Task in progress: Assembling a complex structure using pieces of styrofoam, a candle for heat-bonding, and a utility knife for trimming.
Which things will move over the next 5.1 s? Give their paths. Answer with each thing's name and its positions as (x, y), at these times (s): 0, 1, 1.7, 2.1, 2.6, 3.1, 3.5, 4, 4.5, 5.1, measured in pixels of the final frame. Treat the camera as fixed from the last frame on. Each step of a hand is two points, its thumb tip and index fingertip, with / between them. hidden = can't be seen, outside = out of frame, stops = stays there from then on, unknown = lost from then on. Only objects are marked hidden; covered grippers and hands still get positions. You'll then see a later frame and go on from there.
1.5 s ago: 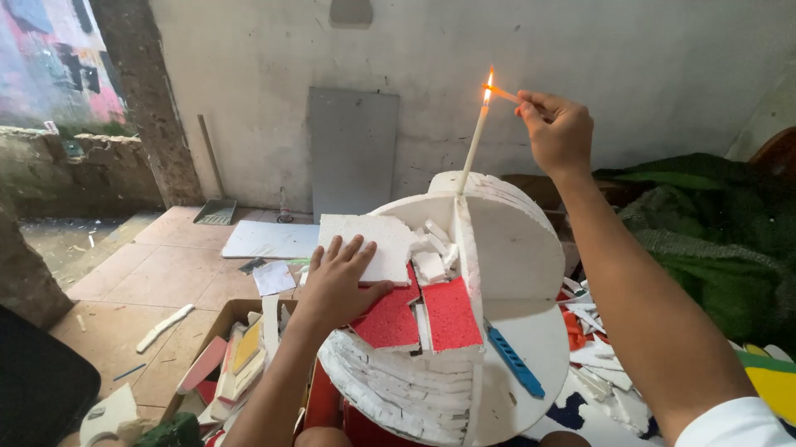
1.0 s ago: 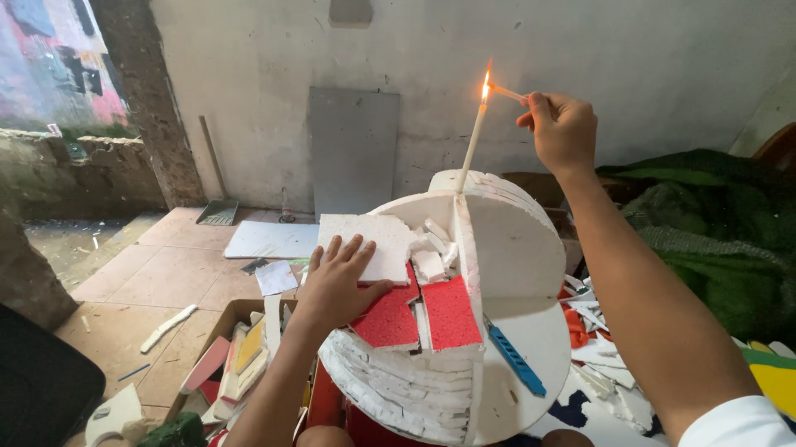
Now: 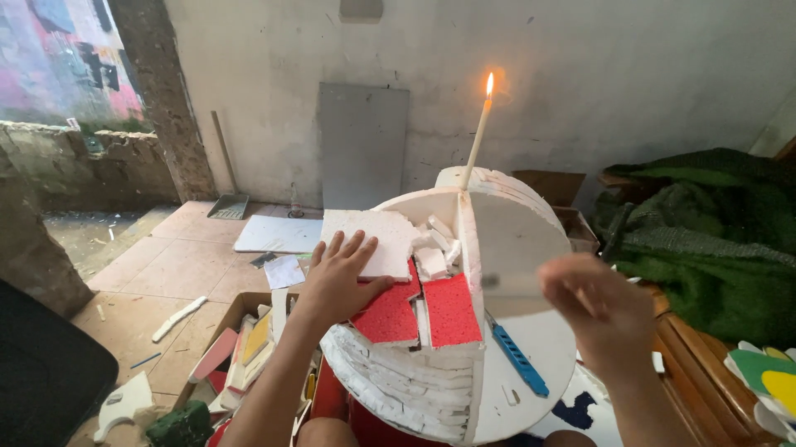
thin glue stick: (516, 284) (436, 284) (440, 288) (433, 282) (431, 285) (468, 272) (507, 255) (485, 241) (493, 252) (474, 262)
left hand: (394, 281)/(372, 241) (398, 276)/(388, 246) (397, 273)/(388, 245) (400, 273)/(388, 245) (409, 272)/(398, 257) (397, 266)/(394, 260) (392, 245)/(390, 245) (425, 242)/(402, 217) (408, 235)/(406, 233) (417, 244)/(417, 231)
right hand: (548, 289)/(548, 283) (451, 290)/(448, 284) (449, 297)/(446, 288) (438, 287)/(438, 279) (433, 290)/(434, 279) (483, 281)/(482, 276) (523, 263)/(523, 253) (503, 244)/(498, 245) (515, 261)/(506, 256) (487, 273)/(481, 265)

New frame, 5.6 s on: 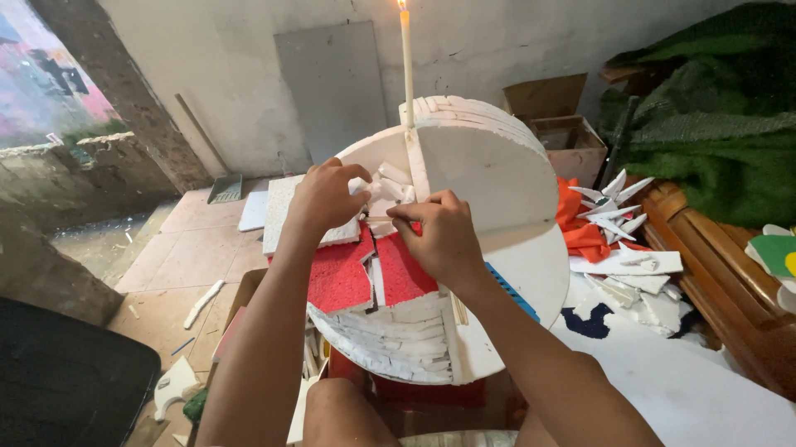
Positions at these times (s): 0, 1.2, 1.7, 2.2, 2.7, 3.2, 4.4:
thin glue stick: (383, 219) (411, 200) (415, 193) (438, 171) (405, 192) (387, 212) (375, 219)
left hand: (363, 195)/(366, 182) (392, 217)/(385, 209) (379, 217)/(377, 193) (368, 218)/(382, 216) (346, 207)/(355, 194) (362, 209)/(341, 191) (345, 209)/(343, 200)
right hand: (395, 222)/(392, 214) (428, 203)/(422, 203) (443, 197)/(434, 200) (466, 176)/(458, 174) (426, 202)/(421, 195) (397, 217)/(389, 206) (385, 224)/(379, 214)

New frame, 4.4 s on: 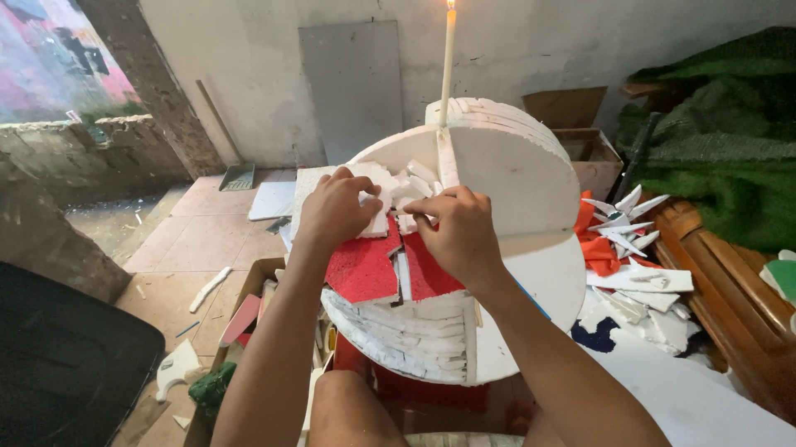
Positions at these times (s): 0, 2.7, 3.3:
thin glue stick: (405, 212) (533, 287) (416, 232)
left hand: (373, 201)/(371, 192) (307, 277)/(297, 254) (360, 239)/(376, 227)
right hand: (415, 219)/(409, 208) (563, 313)/(563, 298) (437, 244)/(431, 229)

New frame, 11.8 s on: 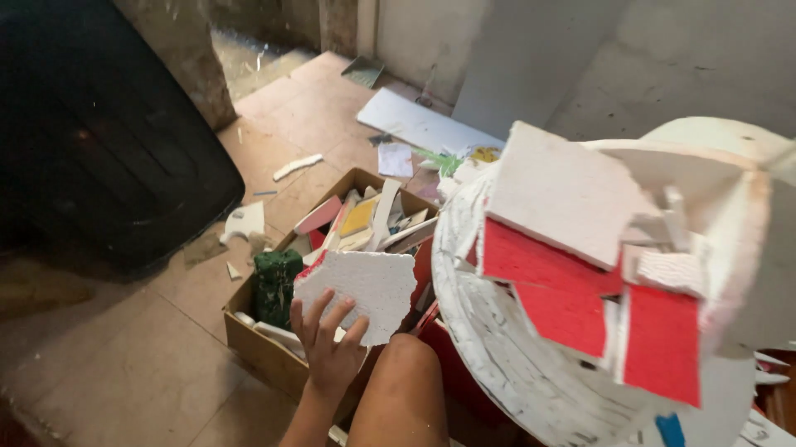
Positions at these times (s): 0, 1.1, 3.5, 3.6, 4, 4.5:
red and white styrofoam piece: (356, 293) (572, 312) (599, 305) (599, 305) (581, 293) (581, 295)
left hand: (361, 318)/(365, 320) (507, 333)/(534, 291) (518, 335)/(507, 293) (509, 334)/(471, 259) (553, 346)/(558, 287) (557, 349)/(557, 289)

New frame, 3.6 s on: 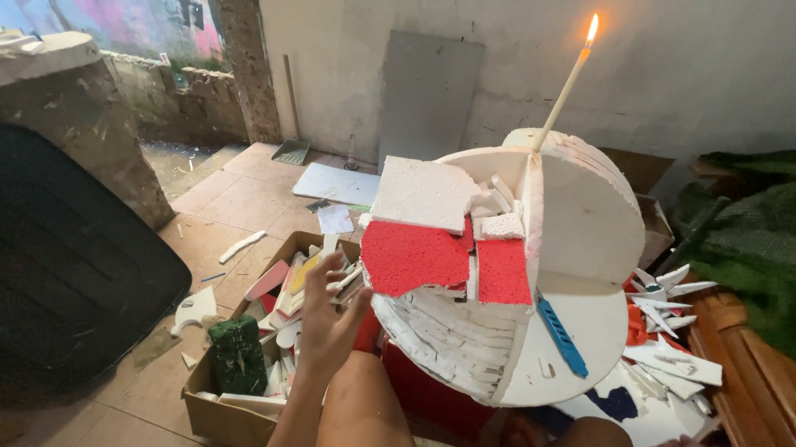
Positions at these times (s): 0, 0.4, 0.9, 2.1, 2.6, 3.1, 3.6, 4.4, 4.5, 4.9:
blue utility knife: (561, 337) (561, 337) (561, 337) (570, 356) (534, 342) (477, 319) (391, 285) (362, 271) (362, 271) (373, 277)
red and white styrofoam piece: (414, 258) (414, 256) (416, 258) (391, 267) stops
left hand: (370, 292)/(342, 253) (410, 297)/(401, 257) (415, 299)/(402, 258) (320, 310)/(331, 297) (312, 327)/(318, 317) (379, 219)/(367, 169) (404, 237)/(389, 176) stops

